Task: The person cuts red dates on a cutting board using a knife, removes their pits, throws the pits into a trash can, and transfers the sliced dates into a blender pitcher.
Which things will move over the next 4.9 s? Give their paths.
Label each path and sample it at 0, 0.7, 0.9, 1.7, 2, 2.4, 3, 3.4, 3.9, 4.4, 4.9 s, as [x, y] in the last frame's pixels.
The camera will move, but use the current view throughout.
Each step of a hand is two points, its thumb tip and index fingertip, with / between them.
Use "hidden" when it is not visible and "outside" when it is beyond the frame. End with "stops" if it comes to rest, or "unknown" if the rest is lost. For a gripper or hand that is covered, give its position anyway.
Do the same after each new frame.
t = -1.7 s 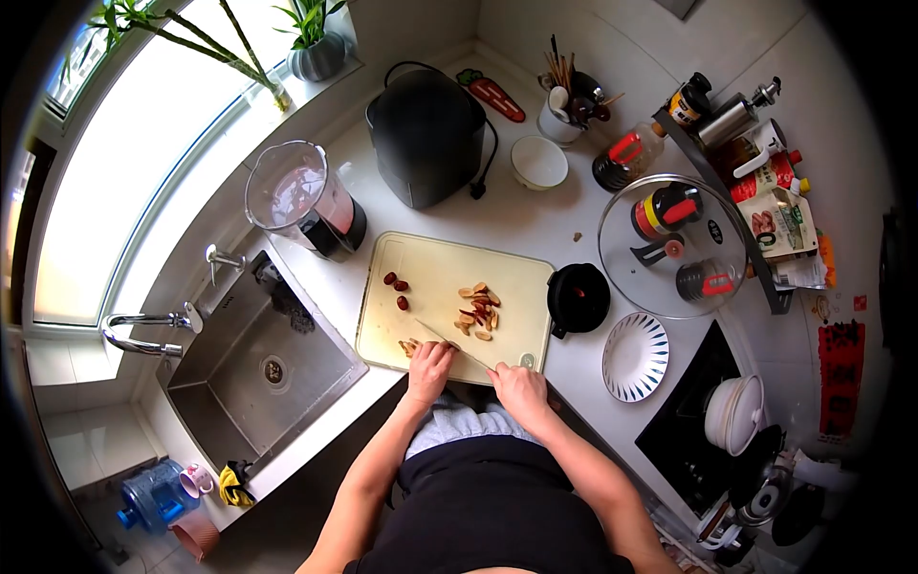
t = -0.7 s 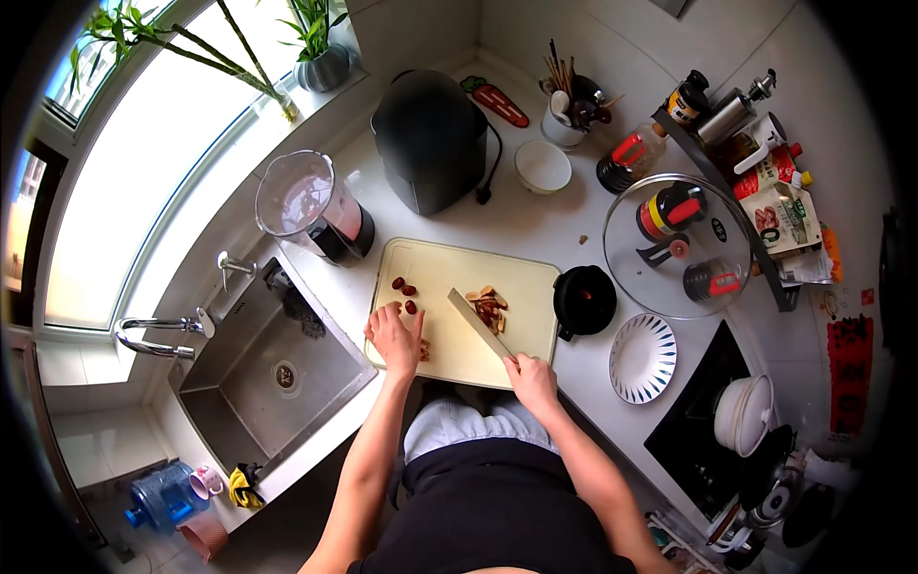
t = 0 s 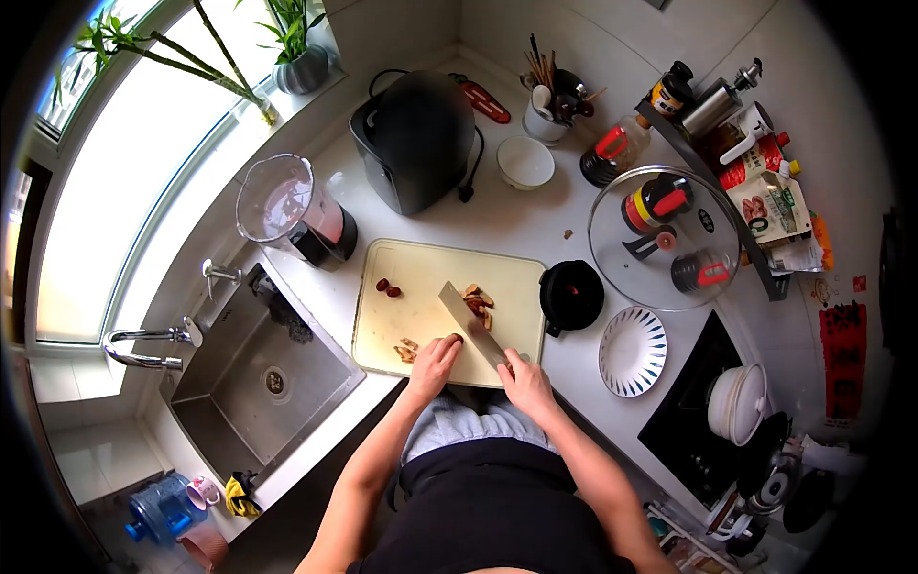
steel cleaver with wooden handle: [473, 324] [457, 337] [448, 330] [442, 321] [449, 330] [446, 327] [443, 317] [447, 335] [442, 332] [450, 318] [464, 315]
left hand: [452, 357]/[459, 341] [449, 355]/[456, 338] [450, 352]/[456, 336] [445, 354]/[453, 337] [445, 354]/[452, 336] [445, 352]/[450, 338] [444, 352]/[448, 342] [443, 355]/[447, 344] [441, 354]/[447, 345] [436, 347]/[432, 344] [391, 298]/[390, 282]
right hand: [501, 367]/[506, 356] [495, 367]/[504, 368] [482, 359]/[494, 362] [478, 349]/[489, 351] [486, 360]/[499, 365] [481, 360]/[493, 365] [474, 349]/[484, 353] [483, 366]/[495, 371] [476, 362]/[488, 365] [476, 351]/[486, 353] [490, 350]/[501, 353]

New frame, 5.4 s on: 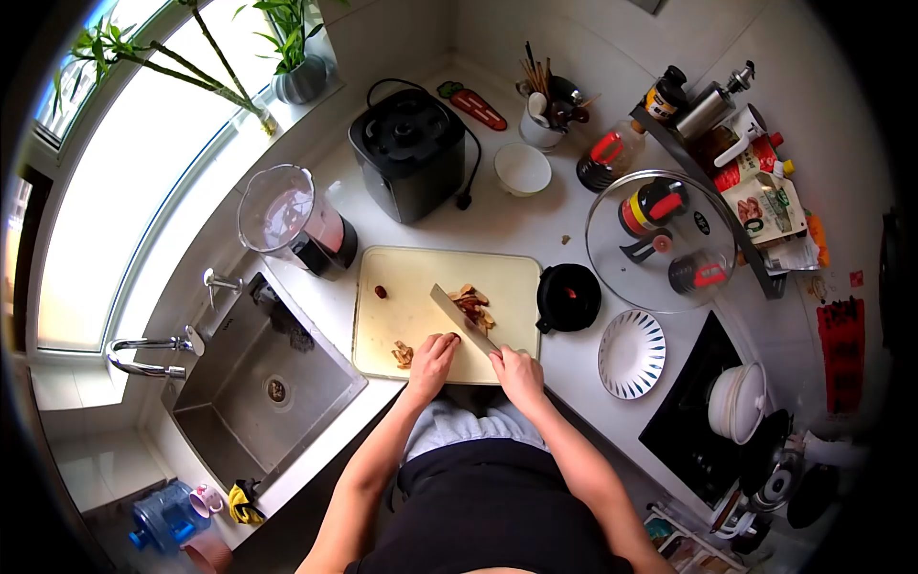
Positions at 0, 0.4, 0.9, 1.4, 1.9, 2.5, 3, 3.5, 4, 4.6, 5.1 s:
steel cleaver with wooden handle: [465, 320] [460, 336] [444, 331] [439, 315] [451, 340] [441, 334] [449, 338] [443, 344] [432, 329] [461, 318] [463, 317]
red date: [380, 291] [380, 291] [380, 291] [380, 291] [380, 291] [380, 291] [380, 291] [380, 291] [380, 291] [380, 292] [451, 339]
left hand: [452, 351]/[457, 337] [450, 351]/[454, 337] [444, 355]/[452, 339] [444, 359]/[450, 345] [443, 359]/[449, 346] [442, 362]/[446, 347] [444, 363]/[445, 349] [442, 363]/[444, 352] [451, 361]/[444, 351] [391, 304]/[376, 298] [447, 349]/[451, 339]
right hand: [491, 355]/[502, 359] [497, 364]/[509, 369] [482, 356]/[493, 357] [472, 344]/[485, 349] [489, 369]/[501, 374] [474, 362]/[486, 366] [483, 366]/[494, 371] [481, 370]/[494, 375] [466, 359]/[479, 362] [487, 351]/[499, 356] [488, 351]/[500, 356]

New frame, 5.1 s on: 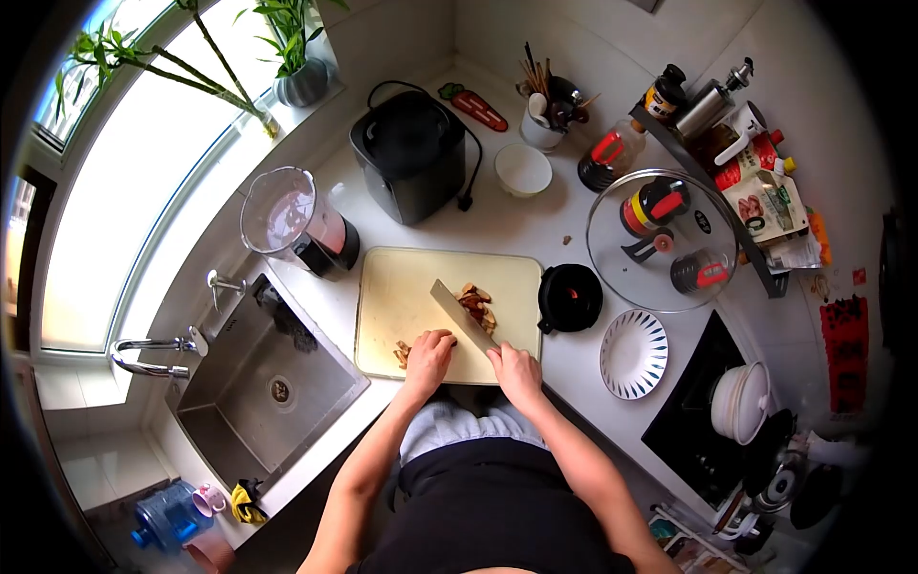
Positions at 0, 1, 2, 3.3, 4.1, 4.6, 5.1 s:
steel cleaver with wooden handle: [465, 317] [446, 338] [445, 339] [448, 344] [437, 326] [442, 350] [434, 345]
red date: [452, 339] [451, 342] [447, 345] [447, 350] stops
left hand: [448, 349]/[453, 339] [445, 358]/[451, 342] [442, 363]/[448, 345] [443, 363]/[445, 350] [439, 370]/[441, 358] stops
right hand: [489, 351]/[501, 356] [487, 360]/[499, 363] [482, 367]/[496, 372] [483, 371]/[497, 377] [465, 356]/[477, 361] [478, 378]/[491, 382] [467, 372]/[480, 377]

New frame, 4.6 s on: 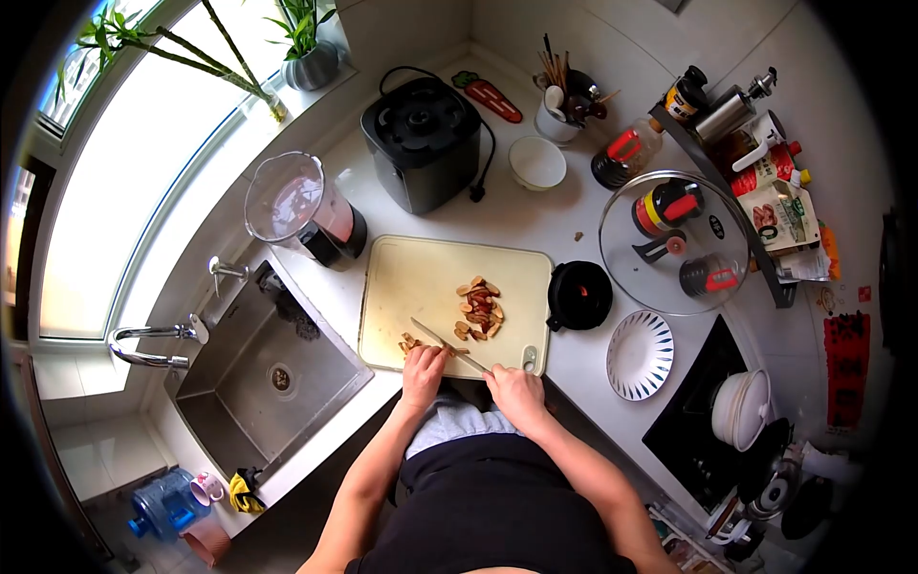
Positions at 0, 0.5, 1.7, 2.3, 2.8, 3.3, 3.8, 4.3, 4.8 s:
steel cleaver with wooden handle: [449, 344] [441, 339] [496, 371] [457, 340] [427, 378] [333, 554] outside outside outside
pile of date pits: [409, 343] [409, 343] [409, 343] [408, 347] [404, 388] outside outside hidden hidden
left hand: [442, 362]/[446, 350] [443, 360]/[445, 347] [474, 330]/[484, 317] [408, 349]/[387, 331] [404, 370]/[386, 355] [320, 557]/[308, 556] outside outside outside
right hand: [485, 375]/[498, 379] [474, 367]/[487, 373] [549, 377]/[546, 367] [484, 366]/[489, 375] [451, 406]/[461, 413] [359, 561]/[371, 560] outside outside outside

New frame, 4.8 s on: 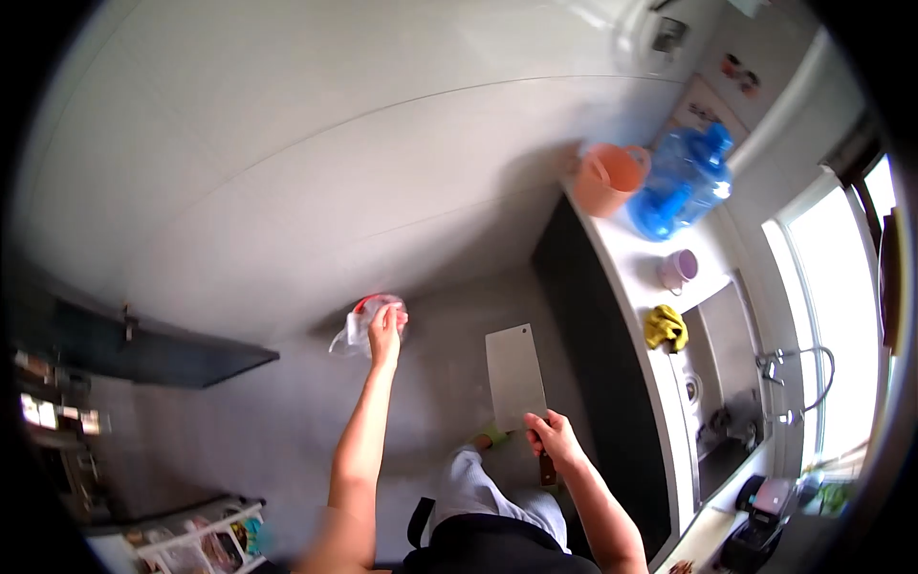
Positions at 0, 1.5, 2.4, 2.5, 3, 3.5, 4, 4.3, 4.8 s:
steel cleaver with wooden handle: [515, 377] outside outside outside outside hidden outside outside outside
pile of sliced red dates: hidden [664, 563] [654, 567] [656, 563] [723, 561] [753, 525] [778, 487] stops
left hand: [391, 305]/[400, 304] outside/[692, 573] outside outside outside [802, 513]/[801, 510] [790, 534]/[785, 530] outside/[729, 568] outside
right hand: [526, 415]/[527, 424] outside outside outside outside [776, 541]/[770, 541] [737, 573]/outside outside outside

